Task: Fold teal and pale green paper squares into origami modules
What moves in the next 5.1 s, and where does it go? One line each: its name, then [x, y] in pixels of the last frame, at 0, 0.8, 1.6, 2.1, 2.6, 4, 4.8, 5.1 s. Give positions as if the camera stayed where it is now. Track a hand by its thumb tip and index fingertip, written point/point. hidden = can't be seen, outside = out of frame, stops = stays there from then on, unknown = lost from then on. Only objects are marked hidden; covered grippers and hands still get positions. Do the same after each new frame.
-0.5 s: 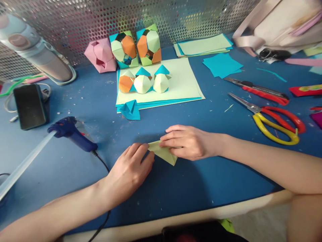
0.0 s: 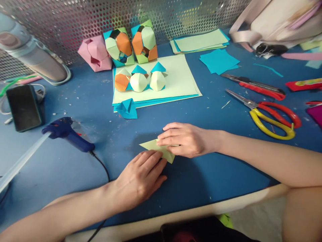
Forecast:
left hand: [163, 175]/[167, 161] [169, 178]/[172, 160] [176, 190]/[170, 162] [180, 198]/[171, 165] [181, 207]/[171, 163] [182, 211]/[169, 166] [182, 210]/[169, 166] [181, 204]/[169, 167]
right hand: [169, 151]/[170, 151] [169, 152]/[171, 152] [177, 142]/[175, 146] [175, 165]/[161, 154] [182, 170]/[175, 134] [198, 145]/[180, 136] [171, 159]/[154, 145] [194, 149]/[181, 138]

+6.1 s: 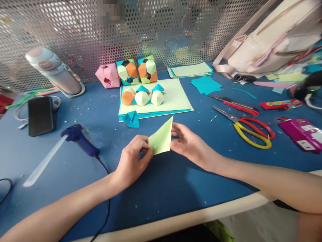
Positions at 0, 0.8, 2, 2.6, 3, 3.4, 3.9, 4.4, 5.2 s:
pale green paper square: [161, 139] [160, 148] [159, 150] [157, 152] [156, 152] [157, 154] stops
left hand: [151, 147]/[149, 154] [148, 143]/[146, 146] [140, 142]/[144, 145] [136, 140]/[142, 145] [137, 140]/[141, 144] [135, 143]/[141, 144] [137, 144]/[140, 149] [139, 149]/[142, 154] [147, 175]/[147, 162]
right hand: [169, 143]/[166, 126] [169, 140]/[171, 140] [166, 145]/[161, 141] [169, 152]/[160, 152] [169, 155]/[160, 153] [169, 156]/[161, 156] [168, 154]/[158, 153] [167, 157]/[159, 156] [167, 161]/[159, 159]

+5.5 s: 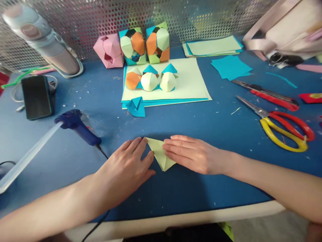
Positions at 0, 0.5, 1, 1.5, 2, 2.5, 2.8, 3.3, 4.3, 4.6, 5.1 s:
left hand: [151, 167]/[151, 156] [151, 166]/[151, 156] [151, 165]/[151, 155] [151, 165]/[151, 155] [149, 165]/[151, 156] [150, 164]/[151, 156] [154, 162]/[152, 156] [168, 172]/[167, 154] [166, 174]/[150, 150] [160, 164]/[157, 170] [161, 166]/[160, 171]
right hand: [176, 159]/[166, 155] [175, 160]/[166, 156] [173, 160]/[166, 157] [173, 162]/[166, 158] [173, 162]/[166, 158] [172, 160]/[166, 158] [172, 161]/[167, 159] [173, 161]/[169, 159] [173, 161]/[167, 158] [173, 161]/[167, 158] [185, 146]/[184, 151]

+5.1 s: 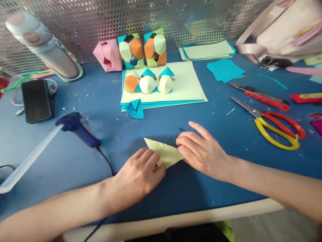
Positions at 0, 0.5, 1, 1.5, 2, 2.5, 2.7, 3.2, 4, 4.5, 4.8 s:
left hand: [160, 166]/[159, 171] [158, 167]/[159, 172] [158, 167]/[158, 172] [157, 168]/[158, 173] [157, 168]/[157, 174] [146, 153]/[160, 141] [155, 150]/[158, 148] [148, 138]/[147, 144] [165, 151]/[169, 150] [164, 151]/[167, 145] [158, 146]/[161, 137]
right hand: [183, 146]/[182, 151] [180, 152]/[171, 145] [191, 152]/[182, 152] [190, 148]/[177, 146] [151, 140]/[148, 142] [178, 157]/[168, 138] [179, 168]/[167, 139] [175, 145]/[169, 128] [178, 145]/[175, 126] [177, 151]/[171, 129] [176, 150]/[173, 126]

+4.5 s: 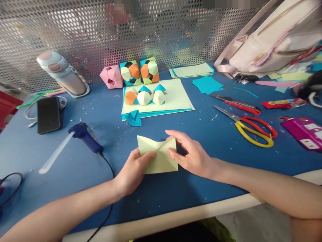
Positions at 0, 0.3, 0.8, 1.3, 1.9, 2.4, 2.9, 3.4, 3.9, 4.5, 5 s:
pale green paper square: [158, 155] [157, 153] [156, 151] [160, 153] [156, 153] [155, 153] [157, 154] [158, 156] [162, 159] [162, 164] [160, 164]
left hand: [158, 150]/[162, 147] [153, 146]/[157, 141] [154, 150]/[156, 140] [154, 151]/[159, 145] [151, 148]/[155, 142] [155, 152]/[155, 142] [153, 152]/[153, 148] [150, 149]/[156, 148] [157, 151]/[161, 158] [159, 152]/[156, 160] [158, 152]/[157, 160]
right hand: [169, 150]/[164, 132] [168, 149]/[165, 130] [164, 141]/[164, 140] [166, 139]/[169, 140] [165, 144]/[167, 144] [164, 143]/[164, 144] [164, 142]/[174, 149] [165, 141]/[165, 147] [161, 146]/[167, 147] [160, 147]/[163, 153] [164, 151]/[168, 156]

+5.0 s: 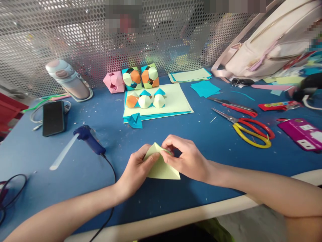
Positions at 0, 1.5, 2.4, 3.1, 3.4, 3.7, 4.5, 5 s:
pale green paper square: [161, 164] [161, 166] [162, 169] [163, 169] stops
left hand: [159, 152]/[158, 160] [157, 153]/[156, 159] [157, 158]/[157, 161] [157, 161]/[161, 159] [164, 161]/[161, 160] [162, 162]/[161, 159] [160, 158]/[156, 163] [156, 161]/[156, 160]
right hand: [164, 151]/[168, 156] [166, 155]/[165, 155] [165, 156]/[166, 160] [170, 158]/[165, 164] [170, 158]/[164, 163] [168, 159]/[163, 164] [164, 157]/[165, 161] [168, 159]/[160, 161]

